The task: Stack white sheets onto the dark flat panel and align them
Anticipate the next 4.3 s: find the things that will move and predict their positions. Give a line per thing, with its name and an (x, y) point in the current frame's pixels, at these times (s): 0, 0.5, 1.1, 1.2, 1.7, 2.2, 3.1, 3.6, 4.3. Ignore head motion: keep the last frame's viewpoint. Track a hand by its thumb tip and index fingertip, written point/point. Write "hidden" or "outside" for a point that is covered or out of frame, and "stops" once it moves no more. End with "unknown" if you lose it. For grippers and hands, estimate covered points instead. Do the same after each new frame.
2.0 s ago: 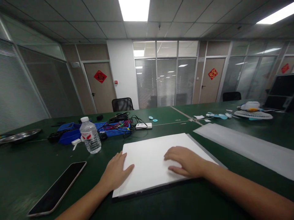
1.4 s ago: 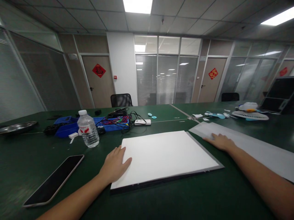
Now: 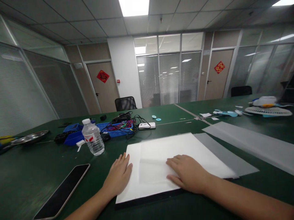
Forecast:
translucent white sheet: (193, 160) (166, 168) (170, 167) (170, 167) hidden hidden hidden hidden hidden
translucent white sheet: (253, 144) (253, 144) (253, 144) outside (225, 170) (184, 190) (174, 171) (180, 175) (176, 174)
left hand: (131, 164)/(129, 155) (132, 169)/(128, 157) (131, 169)/(129, 159) (130, 169)/(129, 159) (130, 171)/(129, 160) (134, 172)/(130, 160) (131, 172)/(130, 163) (148, 201)/(149, 177) outside/(138, 204)
right hand: (168, 176)/(168, 167) (175, 161)/(172, 153) (220, 141)/(222, 142) (221, 141)/(222, 143) (192, 157)/(186, 154) (164, 213)/(158, 195) (204, 146)/(202, 144) unknown

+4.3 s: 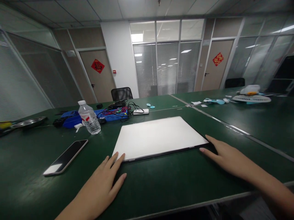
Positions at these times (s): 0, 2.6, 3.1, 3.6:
dark flat panel: (163, 154) (183, 166) (218, 140) (215, 121)
translucent white sheet: (156, 137) (187, 146) (227, 131) hidden
left hand: (124, 175)/(125, 156) (112, 180)/(105, 156) (118, 179)/(118, 167) (118, 178)/(119, 167)
right hand: (202, 148)/(206, 137) (216, 173)/(208, 164) (243, 150)/(241, 144) (238, 126)/(232, 123)

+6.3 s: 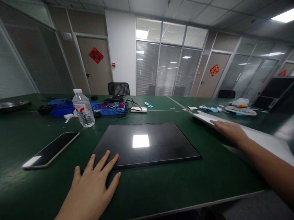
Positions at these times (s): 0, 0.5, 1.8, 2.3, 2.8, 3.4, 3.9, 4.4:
opaque white sheet: (246, 136) (216, 113) hidden (185, 130) (151, 139) (148, 141) (145, 143) (145, 143)
left hand: (119, 173)/(118, 156) (118, 174)/(117, 156) (118, 174)/(117, 157) (119, 171)/(110, 149) (119, 172)/(115, 154) (118, 173)/(114, 157) stops
right hand: (217, 128)/(212, 122) (223, 111)/(222, 108) unknown

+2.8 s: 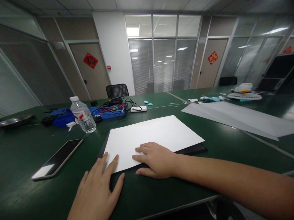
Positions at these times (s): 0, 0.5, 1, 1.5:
opaque white sheet: (152, 138) (149, 140) (146, 142) (146, 142)
right hand: (136, 176)/(133, 159) (133, 177)/(125, 161) (173, 124)/(168, 118) (202, 118)/(203, 117)

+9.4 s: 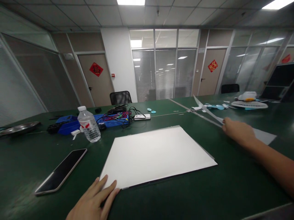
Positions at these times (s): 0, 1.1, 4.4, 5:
dark flat panel: hidden hidden (169, 164) (223, 135)
translucent white sheet: (232, 125) (155, 155) (165, 148) hidden
left hand: (113, 193)/(115, 184) (107, 191)/(107, 177) (96, 194)/(90, 172) (102, 192)/(104, 188)
right hand: (223, 125)/(225, 124) (192, 174)/(176, 160) (193, 155)/(185, 155) (236, 133)/(232, 130)

